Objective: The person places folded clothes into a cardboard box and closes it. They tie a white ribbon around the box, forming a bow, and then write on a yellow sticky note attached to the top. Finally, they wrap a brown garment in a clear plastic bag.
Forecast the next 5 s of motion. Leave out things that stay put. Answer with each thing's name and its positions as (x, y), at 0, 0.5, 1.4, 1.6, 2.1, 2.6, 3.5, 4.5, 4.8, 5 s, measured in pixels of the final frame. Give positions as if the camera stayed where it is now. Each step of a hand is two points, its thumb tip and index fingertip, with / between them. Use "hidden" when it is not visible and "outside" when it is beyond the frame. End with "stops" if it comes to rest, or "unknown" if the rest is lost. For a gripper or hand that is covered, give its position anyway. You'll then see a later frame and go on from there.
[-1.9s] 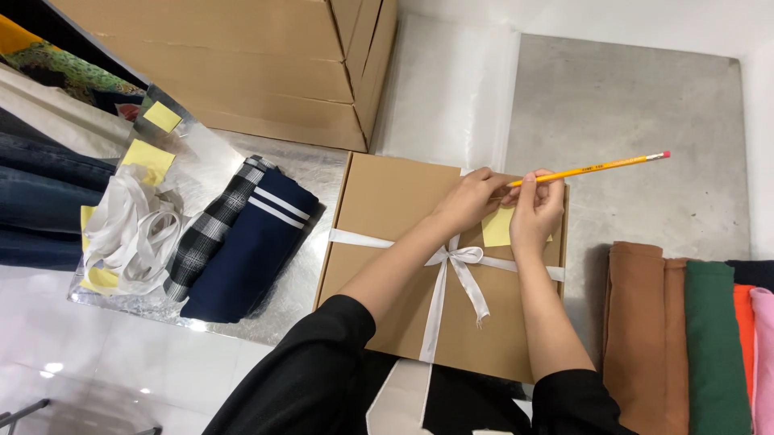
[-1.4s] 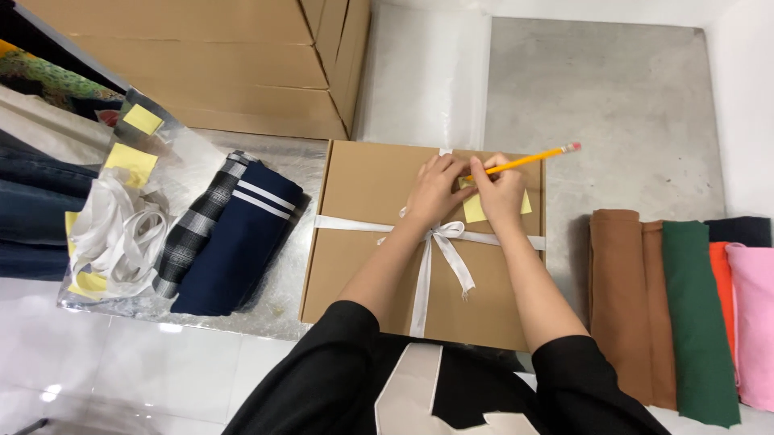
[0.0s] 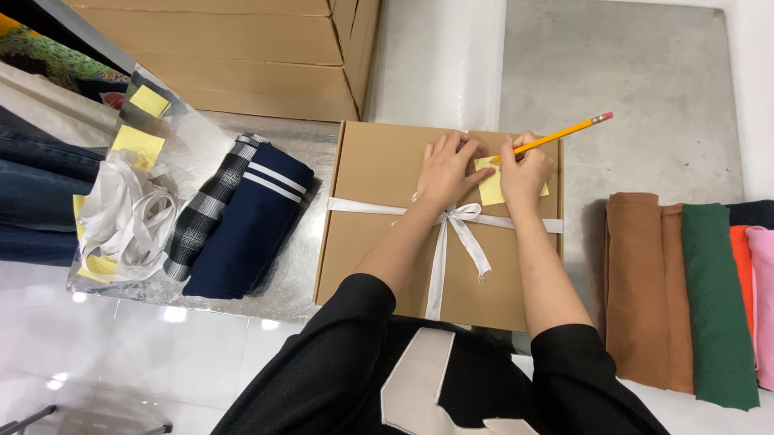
yellow pencil: (550, 138) (568, 135) (569, 137) (569, 138) (575, 133) (578, 132) (584, 135) (580, 136) (543, 132) (538, 131)
right hand: (510, 138)/(510, 154) (522, 133)/(520, 149) (527, 135)/(526, 153) (529, 136)/(528, 153) (527, 133)/(526, 151) (533, 133)/(531, 150) (543, 132)/(542, 149) (536, 127)/(535, 144) (501, 134)/(503, 153) (497, 136)/(502, 158)

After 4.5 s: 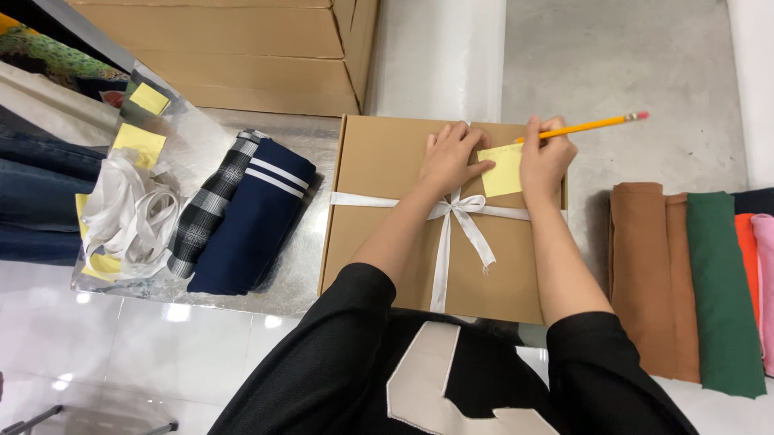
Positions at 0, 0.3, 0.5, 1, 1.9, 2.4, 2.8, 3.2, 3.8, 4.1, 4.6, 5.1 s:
yellow pencil: (580, 127) (543, 123) (538, 123) (539, 122) (552, 121) (552, 120) (556, 120) (582, 139) (549, 179) (567, 183) (559, 184) (585, 191)
yellow sticky note: (507, 169) (507, 169) (507, 169) (507, 169) (507, 169) (507, 169) (507, 169) (507, 169) (512, 170) (517, 168) (514, 160) (527, 164)
left hand: (490, 166)/(484, 149) (487, 167)/(483, 149) (487, 169)/(482, 150) (488, 169)/(484, 149) (490, 172)/(482, 148) (489, 171)/(483, 147) (489, 173)/(483, 149) (490, 175)/(481, 150) (490, 178)/(486, 153) (491, 163)/(485, 154) (475, 143)/(476, 135) (454, 153)/(455, 140)
right hand: (536, 118)/(536, 136) (501, 127)/(503, 146) (496, 128)/(502, 150) (499, 129)/(504, 149) (505, 126)/(509, 143) (506, 127)/(510, 143) (511, 127)/(513, 145) (524, 120)/(519, 133) (536, 148)/(544, 149) (555, 143)/(553, 148) (562, 132)/(554, 142) (588, 131)/(580, 138)

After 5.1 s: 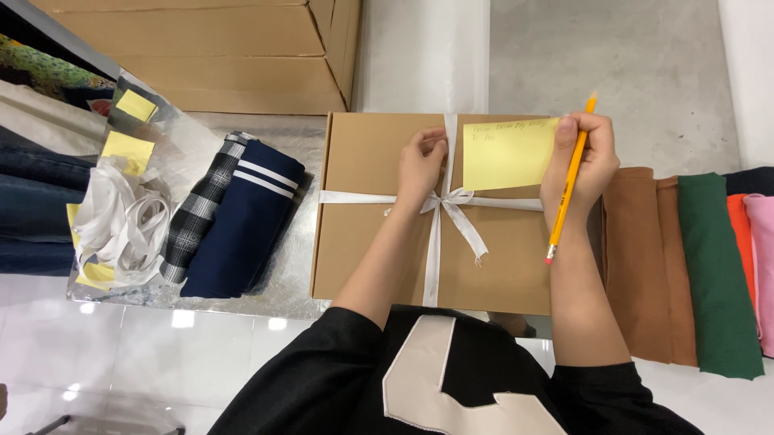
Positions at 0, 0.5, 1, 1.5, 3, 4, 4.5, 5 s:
yellow pencil: (571, 178) (533, 172) (502, 162) (498, 147) (521, 156) (585, 270) (744, 218) outside
yellow sticky note: (512, 153) (494, 160) (476, 160) (474, 161) (479, 166) (484, 161) (570, 68) outside
cardboard box with white ribbon: (439, 205) (439, 205) (439, 205) (439, 205) (439, 205) (447, 205) (518, 145) (650, 24)
left hand: (442, 146)/(443, 133) (451, 157)/(438, 136) (440, 162)/(440, 131) (439, 170)/(449, 152) (437, 181)/(439, 155) (321, 213)/(335, 213) (376, 150)/(361, 131) (555, 10)/(518, 7)
right hand: (571, 117)/(564, 124) (531, 135)/(530, 143) (495, 131)/(501, 138) (476, 138)/(510, 121) (502, 150)/(534, 125) (563, 244)/(568, 221) (708, 175)/(693, 153) outside

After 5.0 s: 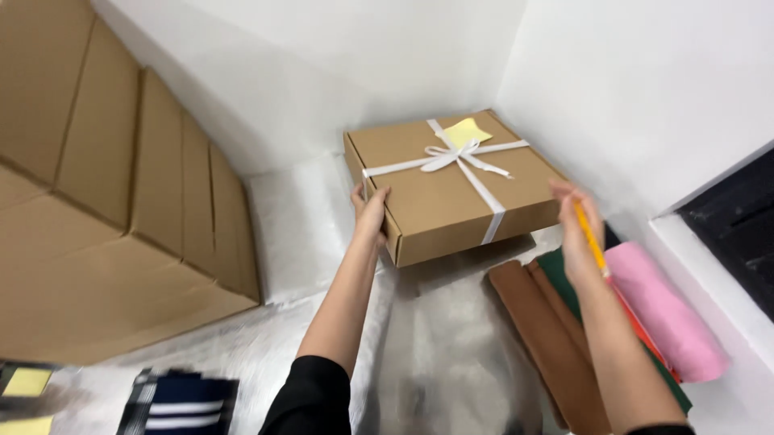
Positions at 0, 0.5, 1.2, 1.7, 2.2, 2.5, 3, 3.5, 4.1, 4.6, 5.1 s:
yellow pencil: (589, 236) (485, 253) (438, 275) (207, 402) (104, 386) (119, 368) (101, 361) stops
cardboard box with white ribbon: (450, 181) (462, 171) stops
clear plastic bag: hidden hidden hidden hidden hidden hidden hidden (310, 222) (310, 222) (315, 223) (378, 305)
left hand: (387, 184)/(363, 183) (407, 232)/(389, 216) (407, 274)/(416, 271) outside (26, 428)/(55, 416) (52, 390)/(74, 388) (98, 367)/(98, 373) (255, 369)/(252, 338) (264, 400)/(222, 390) (246, 382)/(235, 375) (328, 343)/(307, 333)
right hand: (565, 193)/(561, 185) (469, 232)/(493, 221) (433, 281)/(445, 231) (227, 417)/(211, 366) (278, 367)/(277, 337) (275, 354)/(281, 326) (281, 348)/(284, 323) (313, 361)/(316, 337) (364, 275)/(370, 249) (372, 251)/(375, 245) (464, 298)/(461, 302)

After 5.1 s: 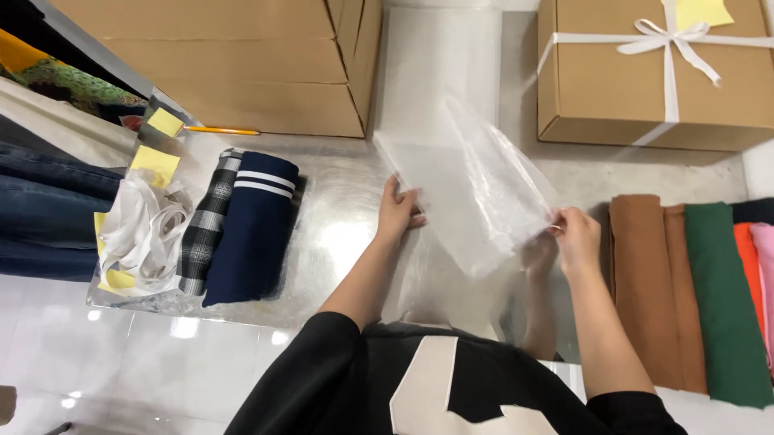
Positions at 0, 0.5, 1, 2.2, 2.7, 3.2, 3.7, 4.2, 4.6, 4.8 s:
clear plastic bag: (469, 184) (481, 214) (482, 217) (443, 218) (445, 220) (439, 226) (421, 265) (397, 295) (406, 306) (412, 301)
left hand: (416, 190)/(397, 177) (427, 251)/(419, 236) (463, 157)/(474, 159) (507, 286)/(509, 279) (468, 283)/(466, 278) (364, 273)/(360, 270) (357, 335)/(354, 333) (337, 368)/(332, 372) (384, 351)/(392, 327) (384, 367)/(398, 339)
right hand: (561, 211)/(556, 214) (562, 214)/(560, 214) (550, 230)/(550, 219) (538, 265)/(532, 270) (522, 285)/(533, 289) (519, 287)/(531, 291) (456, 338)/(452, 337) (434, 352)/(457, 322) (415, 345)/(446, 307) (405, 300)/(419, 260)

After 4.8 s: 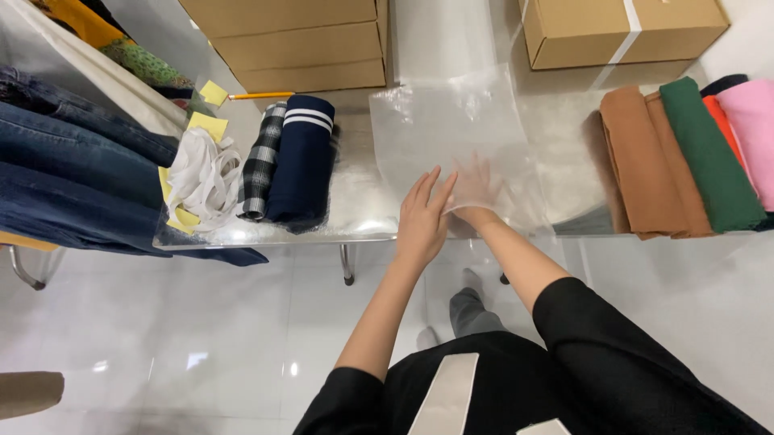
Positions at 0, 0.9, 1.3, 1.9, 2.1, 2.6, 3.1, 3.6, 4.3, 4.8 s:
clear plastic bag: (457, 155) (505, 143) (492, 134) (492, 134) (492, 134) (492, 134) (492, 134) (492, 134) (476, 147) (478, 150)
rolled brown garment: (640, 161) (640, 161) (635, 153) (599, 190) (611, 192) (528, 201) (509, 200) (561, 190) (571, 241) (553, 267)
left hand: (443, 205)/(453, 174) (472, 224)/(471, 182) (465, 226)/(457, 196) (462, 231)/(446, 200) (483, 235)/(455, 197) (435, 178)/(496, 164) (459, 176)/(466, 189) (529, 195)/(485, 194) (452, 240)/(456, 228) (446, 226)/(445, 225)
right hand: (443, 195)/(452, 157) (512, 232)/(514, 226) (645, 168)/(666, 151) (591, 214)/(629, 189) (597, 213)/(629, 193) (563, 238)/(546, 190) (617, 195)/(597, 185) (590, 166)/(573, 175) (571, 216)/(554, 225) (545, 281)/(542, 250)

